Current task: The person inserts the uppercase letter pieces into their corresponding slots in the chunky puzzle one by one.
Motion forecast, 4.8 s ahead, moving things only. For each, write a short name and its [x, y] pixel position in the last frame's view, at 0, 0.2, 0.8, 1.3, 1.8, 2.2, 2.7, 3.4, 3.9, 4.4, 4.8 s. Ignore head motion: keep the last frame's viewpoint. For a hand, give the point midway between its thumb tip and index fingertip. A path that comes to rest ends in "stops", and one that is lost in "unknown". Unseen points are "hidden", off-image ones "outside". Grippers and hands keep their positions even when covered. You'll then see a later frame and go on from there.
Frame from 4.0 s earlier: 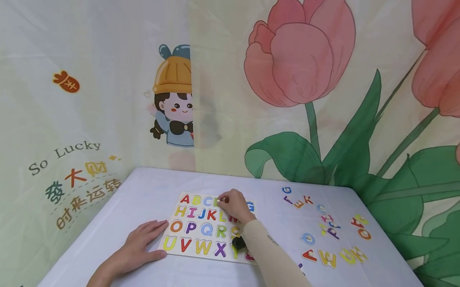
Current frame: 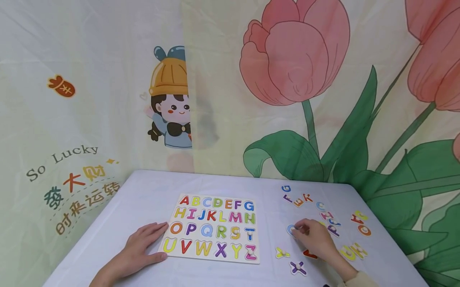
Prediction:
light blue letter Q piece: [293, 230] [292, 230] [287, 230] [258, 226] [222, 228] [207, 229] stops
right hand: [293, 231] [292, 231] [287, 231] [256, 228] [220, 229] [207, 230] [204, 231] [202, 231] [210, 224] [274, 202] [290, 198]

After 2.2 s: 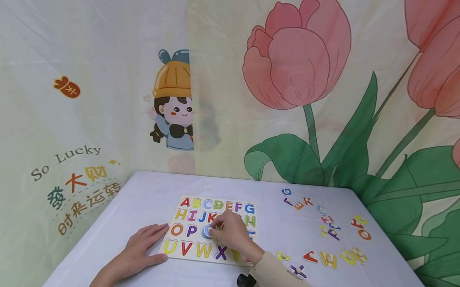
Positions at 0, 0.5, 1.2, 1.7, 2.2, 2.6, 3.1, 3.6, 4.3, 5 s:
purple letter F piece: [288, 201] [288, 201] [288, 201] [288, 201] [288, 201] [288, 201] [287, 201] [286, 202] [253, 203] [238, 206]
right hand: [207, 231] [205, 233] [203, 233] [211, 226] [274, 205] [290, 201] [288, 203] [285, 202] [253, 204] [237, 207]

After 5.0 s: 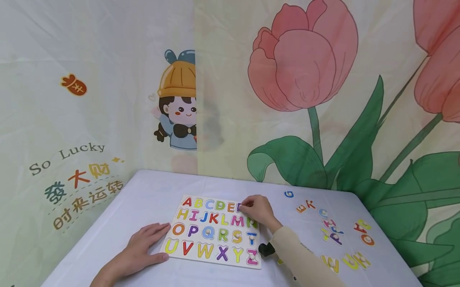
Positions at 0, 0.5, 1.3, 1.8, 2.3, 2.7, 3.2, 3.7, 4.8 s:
blue letter G piece: [289, 194] [289, 194] [289, 194] [289, 194] [288, 194] [282, 201] [275, 213] [275, 214] [271, 212]
right hand: [239, 208] [238, 208] [274, 194] [291, 194] [289, 196] [283, 201] [276, 215] [274, 215] [270, 214]

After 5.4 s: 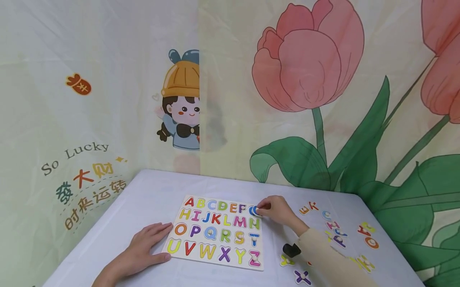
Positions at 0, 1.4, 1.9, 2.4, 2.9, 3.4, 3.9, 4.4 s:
orange letter E piece: [304, 210] hidden [304, 211] [304, 211] [287, 213] [279, 216] stops
right hand: [256, 211] [269, 206] [303, 210] [303, 211] [288, 215] [279, 218] stops

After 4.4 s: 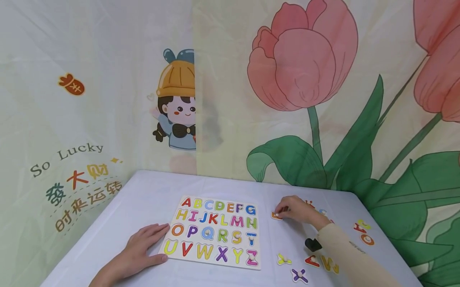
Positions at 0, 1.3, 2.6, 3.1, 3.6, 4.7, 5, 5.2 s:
orange letter E piece: [277, 215] [237, 208] [231, 206] stops
red letter K piece: [310, 203] [310, 203] [310, 203] [310, 203] [309, 204] [267, 205] [239, 215] [223, 217]
right hand: [276, 217] [235, 208] [227, 207] [273, 199] [308, 204] [266, 206] [236, 215] [221, 219]

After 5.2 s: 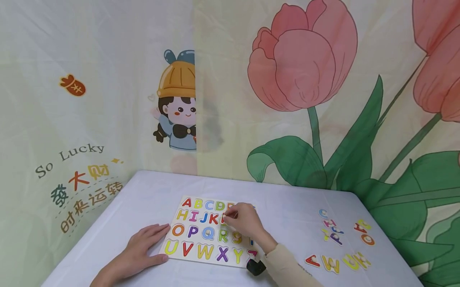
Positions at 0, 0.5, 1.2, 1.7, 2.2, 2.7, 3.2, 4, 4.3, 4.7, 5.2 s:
red letter K piece: [224, 218] [214, 218] stops
yellow letter Y piece: [284, 259] [284, 259] [284, 259] [284, 259] [284, 259] [284, 259] [282, 257] [240, 254] stops
right hand: [222, 219] [211, 218] [209, 219] [224, 215] [274, 236] [284, 259] [281, 259] [238, 256] [236, 257] [234, 258] [264, 254]

